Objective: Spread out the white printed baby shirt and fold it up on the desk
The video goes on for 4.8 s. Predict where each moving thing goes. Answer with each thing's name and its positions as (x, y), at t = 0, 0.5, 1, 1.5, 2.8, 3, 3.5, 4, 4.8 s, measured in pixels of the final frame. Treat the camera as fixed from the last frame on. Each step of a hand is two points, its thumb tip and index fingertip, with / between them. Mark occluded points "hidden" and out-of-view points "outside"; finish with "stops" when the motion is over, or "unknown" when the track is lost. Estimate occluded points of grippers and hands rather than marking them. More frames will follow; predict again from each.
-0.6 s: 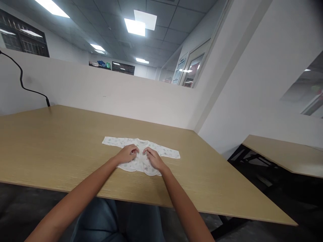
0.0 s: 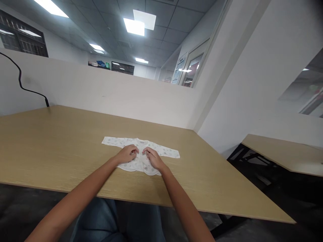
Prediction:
left hand: (134, 154)/(138, 154) (134, 154)/(138, 154) (134, 153)/(138, 152) (122, 143)/(123, 141) (141, 156)/(140, 149) (133, 149)/(132, 143) (122, 141)/(121, 138) (136, 157)/(136, 148) (138, 146)/(139, 142)
right hand: (148, 154)/(143, 154) (148, 154)/(143, 154) (149, 153)/(145, 151) (162, 151)/(163, 148) (142, 156)/(145, 148) (148, 152)/(152, 145) (158, 148)/(162, 143) (141, 157)/(145, 149) (144, 147)/(143, 146)

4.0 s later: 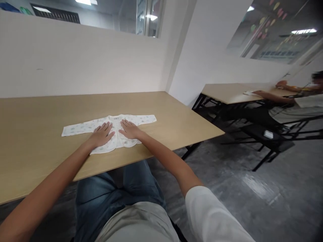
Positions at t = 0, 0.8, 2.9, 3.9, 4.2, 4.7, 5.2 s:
left hand: (114, 132)/(112, 124) (113, 121)/(113, 117) (115, 125)/(117, 126) stops
right hand: (119, 130)/(121, 122) (119, 121)/(118, 120) (119, 123)/(118, 125) stops

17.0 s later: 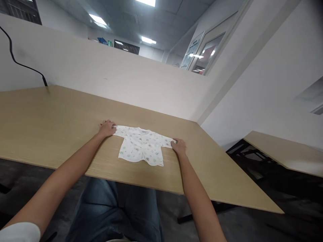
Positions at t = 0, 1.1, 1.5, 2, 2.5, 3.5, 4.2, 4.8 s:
white printed baby shirt: (142, 145) (151, 110) (145, 138) (142, 147) stops
left hand: (115, 128)/(115, 127) (113, 91)/(109, 89) (106, 127)/(105, 126) (103, 138)/(102, 134) (116, 131)/(118, 126) (131, 132)/(132, 131) (135, 133)/(135, 130) (135, 132)/(135, 126)
right hand: (173, 141)/(173, 139) (195, 112)/(194, 112) (189, 144)/(188, 143) (179, 156)/(179, 155) (181, 155)/(181, 155) (146, 146)/(141, 144) (158, 140)/(156, 135) (158, 137)/(158, 130)

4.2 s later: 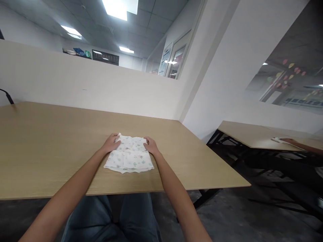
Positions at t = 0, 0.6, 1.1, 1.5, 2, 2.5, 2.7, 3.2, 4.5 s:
white printed baby shirt: (130, 154) (131, 153) (129, 161) (130, 162) (132, 136) (131, 143) stops
left hand: (121, 142)/(121, 138) (121, 140)/(121, 134) (106, 137)/(115, 140) (120, 156)/(120, 153) (119, 135)/(119, 134) (120, 144)/(119, 146) (121, 144)/(124, 143) (126, 147)/(130, 143) (126, 147)/(129, 144)
right hand: (145, 144)/(143, 139) (145, 141)/(144, 134) (158, 134)/(157, 143) (141, 151)/(141, 151) (145, 136)/(145, 137) (140, 146)/(141, 147) (139, 147)/(140, 148) (136, 147)/(135, 147) (135, 147)/(134, 146)

